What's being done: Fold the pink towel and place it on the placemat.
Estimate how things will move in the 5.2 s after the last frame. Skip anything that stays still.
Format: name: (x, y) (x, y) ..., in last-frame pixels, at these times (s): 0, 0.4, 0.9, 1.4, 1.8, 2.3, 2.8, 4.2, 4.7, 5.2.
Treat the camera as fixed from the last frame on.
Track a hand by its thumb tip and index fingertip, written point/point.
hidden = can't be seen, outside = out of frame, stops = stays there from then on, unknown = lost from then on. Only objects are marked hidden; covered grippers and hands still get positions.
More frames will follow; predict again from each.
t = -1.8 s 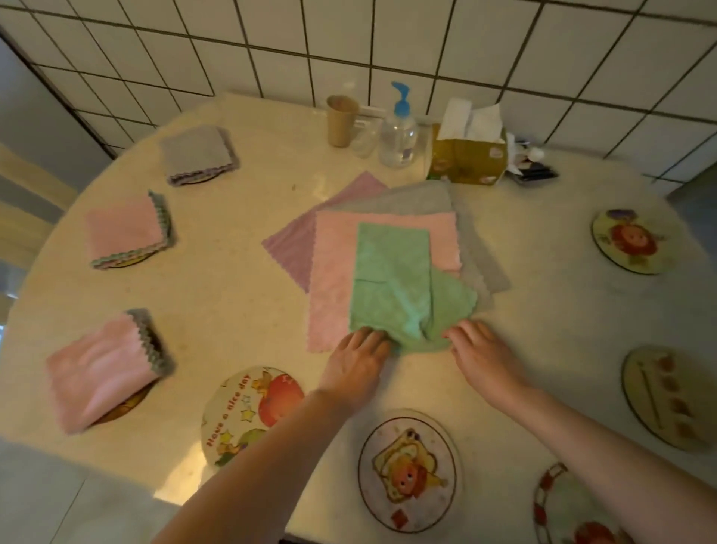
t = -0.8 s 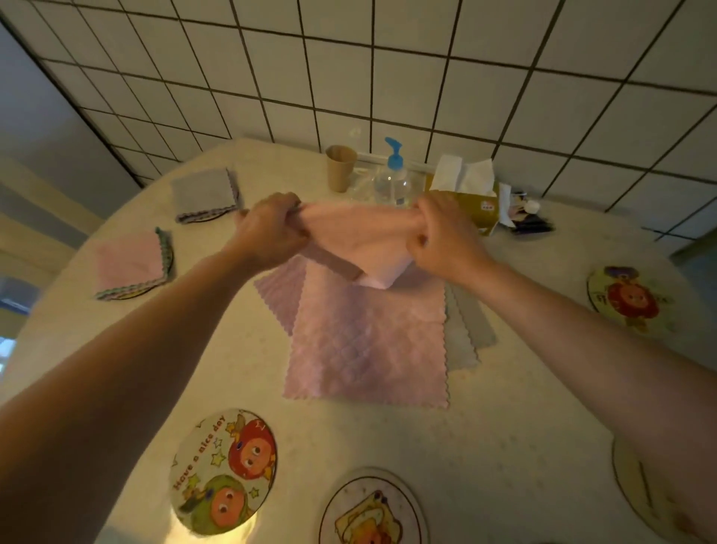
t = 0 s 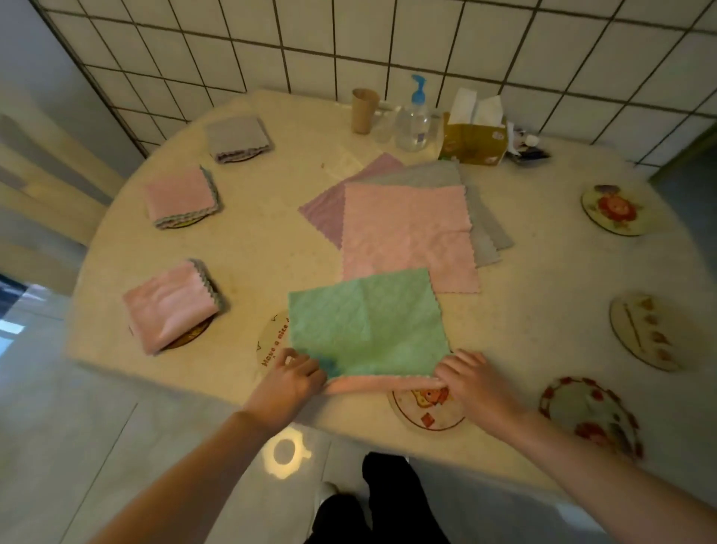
pink and green towel: (367, 328) (370, 372) (374, 345) (376, 337) (376, 331) (372, 334) (370, 333) (385, 393) (363, 373) (361, 374)
left hand: (314, 386)/(312, 391) (303, 446)/(302, 433) (301, 319)/(296, 333) (307, 299)/(303, 311) (311, 301)/(302, 294) (347, 405)/(353, 372) (329, 385)/(331, 367) (390, 427)/(397, 403) (339, 394)/(349, 397) (341, 397)/(334, 404)
right hand: (454, 394)/(440, 387) (456, 444)/(444, 441) (449, 329)/(446, 337) (444, 317)/(445, 324) (453, 316)/(457, 308) (459, 411)/(418, 374) (453, 391)/(422, 369) (450, 394)/(417, 383) (382, 348)/(402, 349) (377, 341)/(377, 326)

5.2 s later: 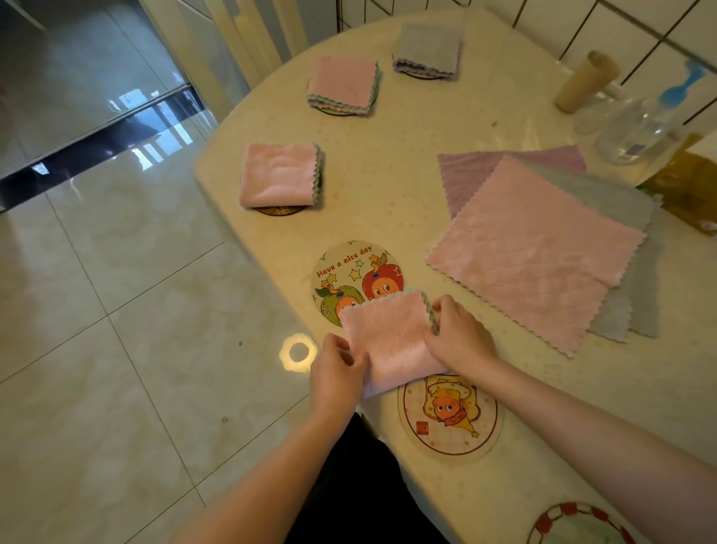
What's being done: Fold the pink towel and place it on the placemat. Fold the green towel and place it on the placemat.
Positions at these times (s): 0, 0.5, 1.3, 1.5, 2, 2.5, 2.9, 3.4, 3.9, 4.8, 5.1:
pink and green towel: (392, 341) (398, 341) (357, 283) (354, 283) (354, 285) (350, 275) stops
pink and green towel: (536, 251) (536, 251) (536, 251) (536, 251) (536, 251) (536, 251) (540, 241) (564, 219) (522, 357) (489, 415) (484, 403)
left hand: (362, 347)/(353, 348) (369, 341)/(357, 341) (321, 279)/(320, 276) (322, 274)/(313, 266) (325, 291)/(319, 256) (476, 303)/(500, 286) (494, 303)/(509, 281) (472, 217)/(489, 210) (442, 384)/(445, 371) (427, 356)/(425, 361) (431, 332)/(427, 342)
right hand: (428, 324)/(437, 312) (409, 318)/(422, 320) (382, 254)/(387, 250) (381, 253)/(386, 249) (417, 260)/(419, 253) (544, 349)/(555, 340) (575, 307)/(579, 311) (628, 275)/(628, 257) (593, 485)/(593, 469) (598, 460)/(591, 477) (584, 423)/(587, 451)

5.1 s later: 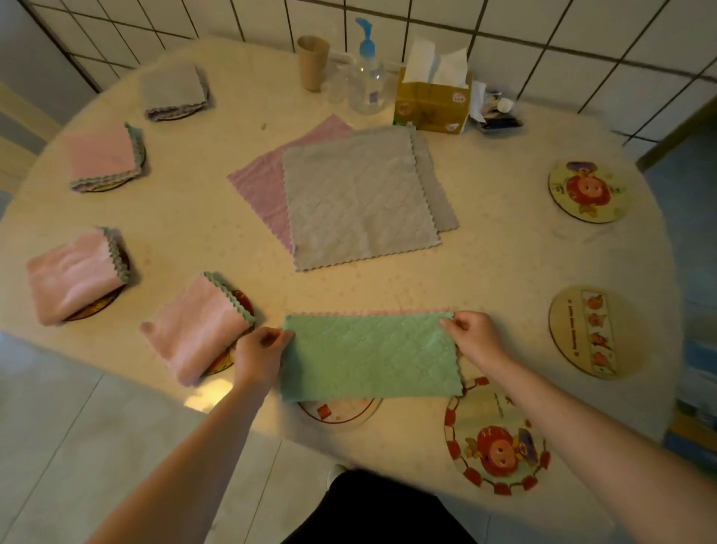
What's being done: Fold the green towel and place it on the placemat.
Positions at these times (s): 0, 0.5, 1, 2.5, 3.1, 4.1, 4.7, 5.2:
pink and green towel: (371, 356) (370, 351) (372, 351) (370, 364) (371, 423) (341, 386) stops
left hand: (289, 329)/(290, 340) (288, 322)/(288, 332) (283, 328)/(275, 319) (368, 428)/(368, 382) (384, 518)/(395, 475) (310, 410)/(323, 409) (312, 407)/(292, 408) (312, 400)/(289, 403)
right hand: (441, 322)/(453, 341) (440, 310)/(447, 325) (449, 306)/(454, 304) (452, 419)/(425, 405) (460, 453)/(408, 422) (366, 358)/(378, 364) (358, 365)/(376, 353) (357, 378)/(366, 364)

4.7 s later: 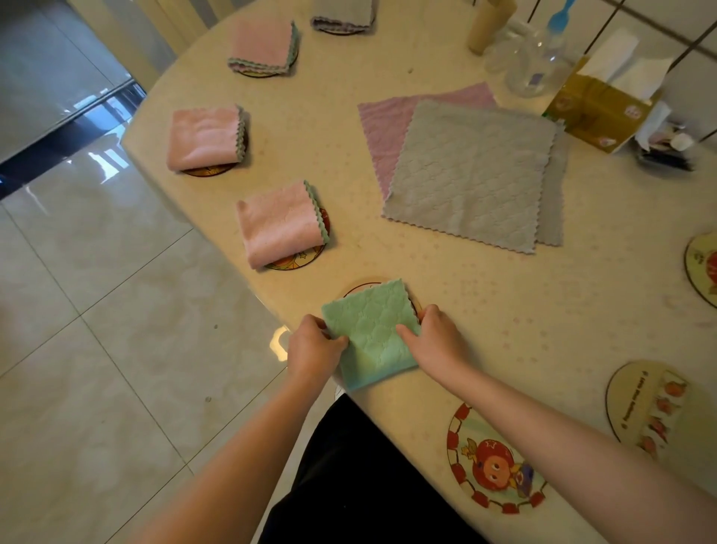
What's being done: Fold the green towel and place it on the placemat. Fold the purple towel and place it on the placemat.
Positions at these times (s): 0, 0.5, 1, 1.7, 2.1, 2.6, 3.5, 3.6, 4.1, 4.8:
pink and green towel: (373, 333) (374, 333) (369, 300) (382, 323) stops
gray and purple towel: (470, 174) (470, 174) (470, 174) (470, 174) (470, 174) (469, 172) (471, 159) (471, 157) (536, 193) (547, 404)
left hand: (345, 336)/(328, 329) (347, 331)/(326, 323) (339, 288)/(338, 271) (337, 291)/(338, 278) (404, 240)/(414, 222) (413, 227)/(418, 216) (413, 202)/(413, 195) (405, 196)/(403, 190) (454, 210)/(456, 210) (451, 456)/(460, 450)
right hand: (401, 323)/(421, 321) (395, 332)/(408, 325) (395, 290)/(398, 283) (420, 320)/(429, 314) (484, 244)/(489, 238) (478, 242)/(485, 236) (495, 211)/(498, 191) (535, 210)/(514, 195) (651, 244)/(633, 237) outside/(618, 515)

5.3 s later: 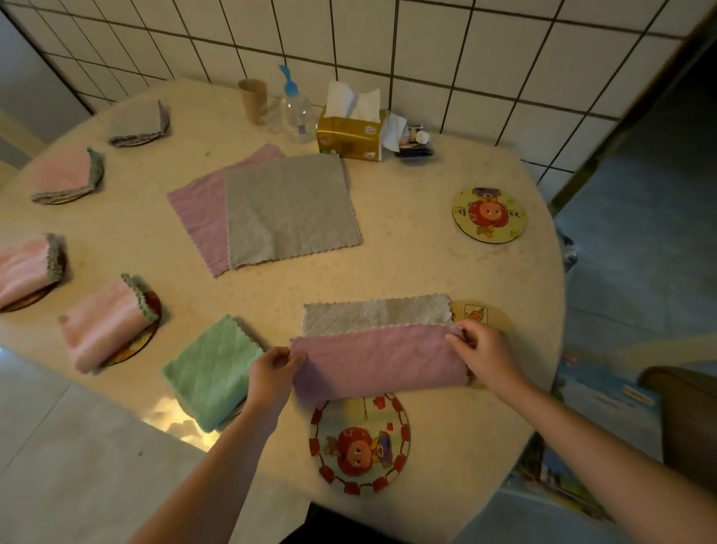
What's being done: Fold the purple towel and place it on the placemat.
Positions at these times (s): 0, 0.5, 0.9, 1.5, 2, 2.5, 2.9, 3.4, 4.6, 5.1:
gray and purple towel: (379, 352) (379, 339) (379, 335) (379, 332) (378, 334) (377, 331) (389, 360) (390, 435) (362, 386) (359, 389)
left hand: (302, 354)/(304, 363) (305, 313)/(306, 321) (307, 305)/(306, 310) (391, 396)/(388, 355) (336, 398)/(326, 363) (336, 384)/(325, 354) (387, 415)/(378, 362) (388, 495)/(396, 467) (329, 386)/(335, 396) (344, 436)/(319, 417)
right hand: (447, 335)/(447, 335) (446, 304)/(446, 303) (444, 297)/(448, 306) (439, 384)/(406, 356) (446, 379)/(428, 362) (450, 377)/(428, 356) (440, 427)/(431, 422) (463, 439)/(421, 422) (395, 373)/(405, 386) (383, 383)/(405, 373)

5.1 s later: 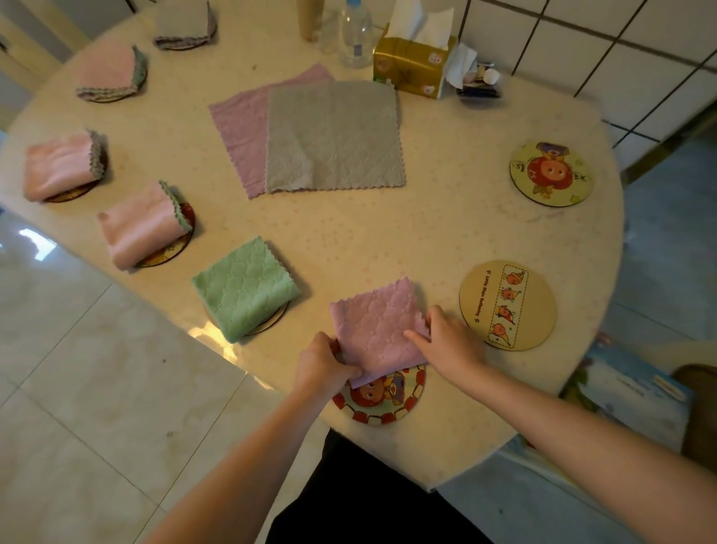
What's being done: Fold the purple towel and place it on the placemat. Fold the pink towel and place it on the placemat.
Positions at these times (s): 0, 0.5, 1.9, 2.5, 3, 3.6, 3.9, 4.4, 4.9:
gray and purple towel: (380, 331) (379, 329) (389, 374) stops
gray and purple towel: (334, 137) (334, 137) (334, 137) (334, 137) (331, 131) (323, 121) (346, 92) (403, 239) (408, 238)
left hand: (361, 370)/(339, 349) (343, 310)/(335, 321) (313, 336)/(315, 324) (286, 200)/(297, 188) (299, 176)/(305, 180) (296, 161)/(291, 146) (258, 94)/(266, 93) (315, 279)/(330, 272) (326, 252)/(334, 248)
right hand: (407, 328)/(431, 323) (407, 329)/(425, 334) (452, 347)/(450, 342) (366, 196)/(364, 191) (324, 189)/(340, 182) (382, 146)/(375, 142) (416, 70)/(401, 55) (481, 305)/(462, 283) (483, 265)/(484, 268)

